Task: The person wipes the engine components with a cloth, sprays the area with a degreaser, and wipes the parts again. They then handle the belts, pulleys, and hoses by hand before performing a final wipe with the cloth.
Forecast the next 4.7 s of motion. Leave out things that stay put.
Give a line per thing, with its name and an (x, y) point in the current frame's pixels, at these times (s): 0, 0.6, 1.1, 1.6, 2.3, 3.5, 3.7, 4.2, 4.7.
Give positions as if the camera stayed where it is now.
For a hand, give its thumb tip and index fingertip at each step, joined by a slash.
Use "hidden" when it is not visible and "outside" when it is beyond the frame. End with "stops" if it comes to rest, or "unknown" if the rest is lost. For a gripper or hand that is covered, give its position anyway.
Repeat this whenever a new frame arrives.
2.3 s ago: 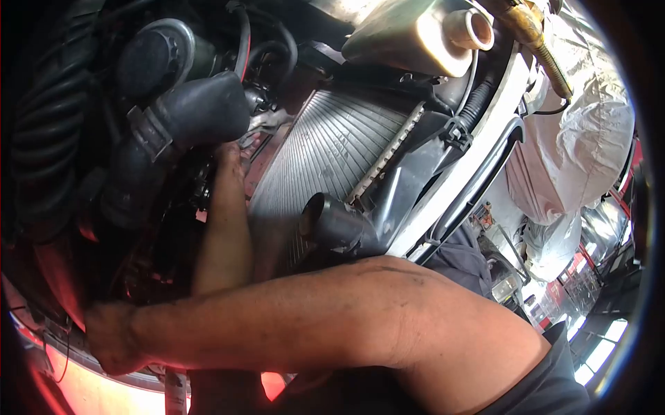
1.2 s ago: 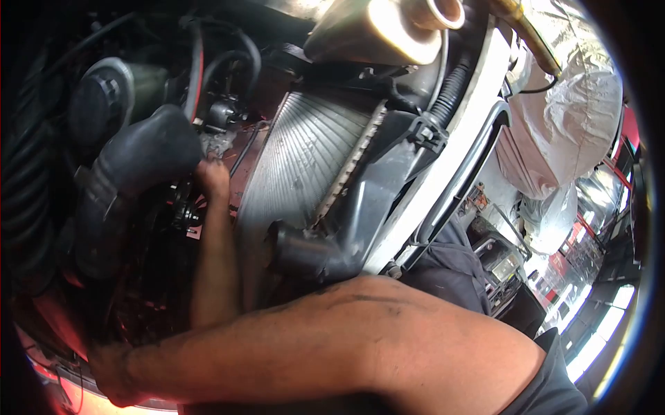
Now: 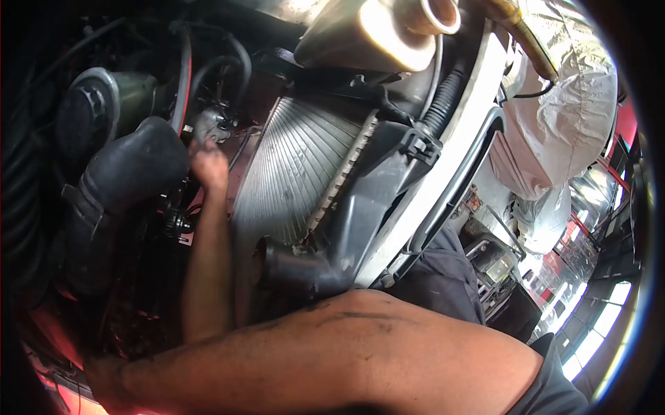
dirty grey wiping cloth: (209, 128) (216, 119) (215, 117) (224, 102) (226, 80) (212, 97) (224, 104) (226, 83) (228, 276)
left hand: (211, 145)/(200, 141) (217, 134)/(205, 120) (219, 133)/(198, 118) (225, 118)/(214, 84) (228, 98)/(222, 78) (221, 102)/(211, 98) (235, 114)/(223, 100) (229, 97)/(225, 88) (192, 302)/(181, 280)
right hand: (119, 398)/(117, 390) (118, 396)/(116, 388) (117, 396)/(113, 388) (124, 393)/(121, 385) (125, 406)/(120, 398) (126, 401)/(120, 392) (123, 404)/(118, 395) (126, 401)/(120, 392) (265, 394)/(250, 383)

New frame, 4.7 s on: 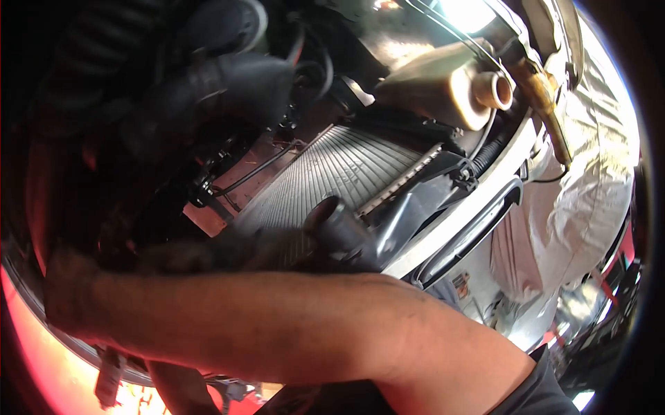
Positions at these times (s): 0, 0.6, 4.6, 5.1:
dirty grey wiping cloth: (237, 249) hidden hidden (269, 109)
left hand: (189, 256)/(189, 231) (95, 272)/(78, 267) unknown
right hand: (231, 372)/(218, 356) (185, 330)/(172, 312) unknown

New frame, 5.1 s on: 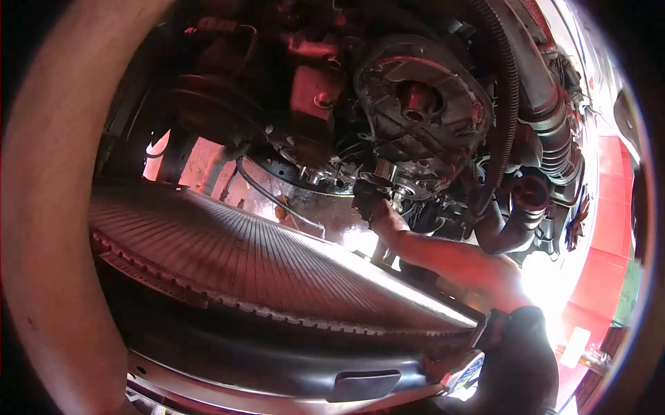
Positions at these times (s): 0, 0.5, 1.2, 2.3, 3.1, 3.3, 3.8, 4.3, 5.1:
dirty grey wiping cloth: (367, 197) (349, 188) (413, 203) (582, 341) hidden hidden hidden hidden (447, 217)
right hand: (373, 213)/(372, 204) (352, 205)/(339, 190) (407, 227)/(395, 206) (566, 353)/(581, 311) (507, 318)/(498, 314) (504, 316)/(490, 313) (501, 314)/(489, 310) (501, 314)/(486, 310) (491, 310)/(493, 293)

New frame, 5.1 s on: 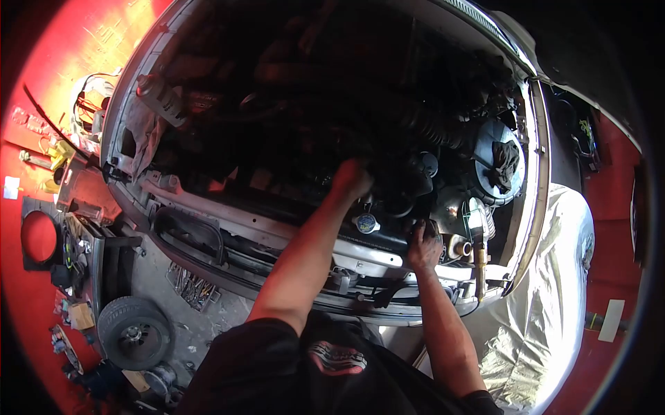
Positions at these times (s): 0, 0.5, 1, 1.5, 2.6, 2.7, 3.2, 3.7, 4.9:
dirty grey wiping cloth: (366, 178) (385, 237) (408, 201) (367, 172) (324, 154) (323, 155) (322, 154) (343, 175) (319, 133)
left hand: (365, 173)/(365, 164) (362, 256)/(366, 238) (254, 170)/(250, 168) (258, 171)/(251, 168) (252, 169)/(248, 163) (252, 170)/(248, 164) (251, 170)/(248, 164) (251, 170)/(247, 161) (307, 127)/(314, 119)
right hand: (417, 226)/(421, 220) (389, 241)/(392, 219) (416, 190)/(412, 185) (348, 158)/(346, 160) (334, 148)/(330, 150) (333, 148)/(328, 149) (327, 146)/(323, 145) (332, 154)/(329, 155) (423, 232)/(423, 235)

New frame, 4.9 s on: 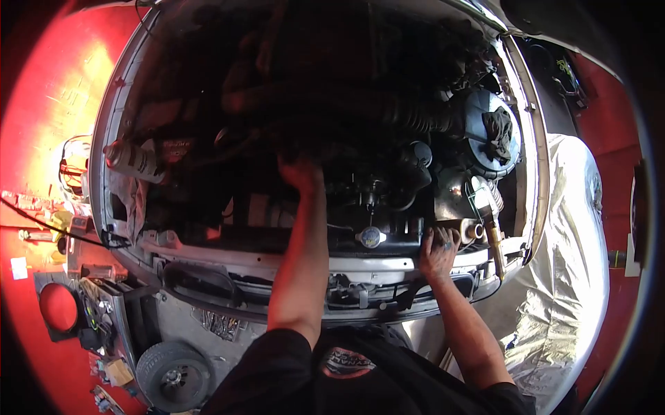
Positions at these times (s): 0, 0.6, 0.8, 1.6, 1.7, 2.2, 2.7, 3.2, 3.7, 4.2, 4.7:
dirty grey wiping cloth: (301, 151) (332, 151) (316, 150) (290, 158) (287, 188) (411, 209) (356, 160) (359, 161) (355, 177) (349, 174) (372, 200)
left hand: (288, 148)/(292, 138) (311, 146)/(308, 135) (323, 146)/(317, 132) (300, 171)/(299, 150) (293, 197)/(284, 177) (354, 204)/(352, 175) (345, 129)/(347, 121) stops
right hand: (430, 229)/(431, 230) (431, 231)/(432, 233) (432, 231)/(432, 233) (431, 234)/(433, 232) (433, 234)/(436, 228) (420, 209)/(410, 199) (346, 177)/(349, 159) (347, 170)/(349, 147) (351, 170)/(350, 167) (340, 180)/(344, 177) (358, 190)/(360, 186)

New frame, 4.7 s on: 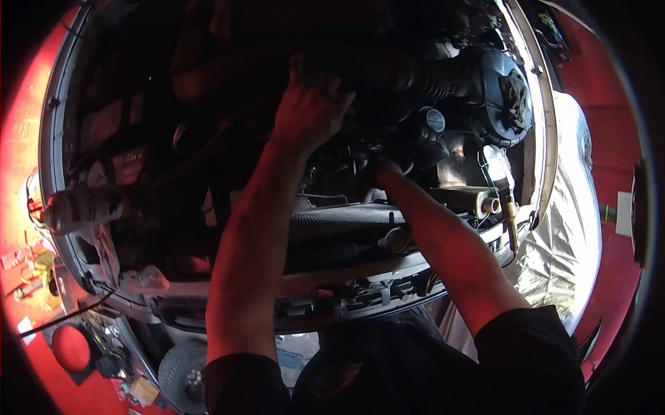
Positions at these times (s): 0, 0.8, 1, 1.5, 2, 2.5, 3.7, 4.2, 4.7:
dirty grey wiping cloth: (372, 172) (359, 160) (348, 199) (363, 193) (305, 158) (361, 157) hidden hidden (428, 214)
left hand: (349, 108)/(347, 95) (346, 101)/(346, 96) (343, 106)/(350, 92) (383, 187)/(371, 175) (366, 142)/(353, 137) (373, 148)/(361, 143) (369, 150)/(361, 146) (381, 174)/(376, 169) (428, 223)/(439, 194)
right hand: (354, 162)/(355, 157) (355, 170)/(352, 166) (367, 184)/(359, 178) (432, 197)/(429, 183) (450, 210)/(450, 201) (449, 209)/(449, 199) (450, 208)/(449, 204) (450, 207)/(448, 198) (435, 172)/(428, 145)

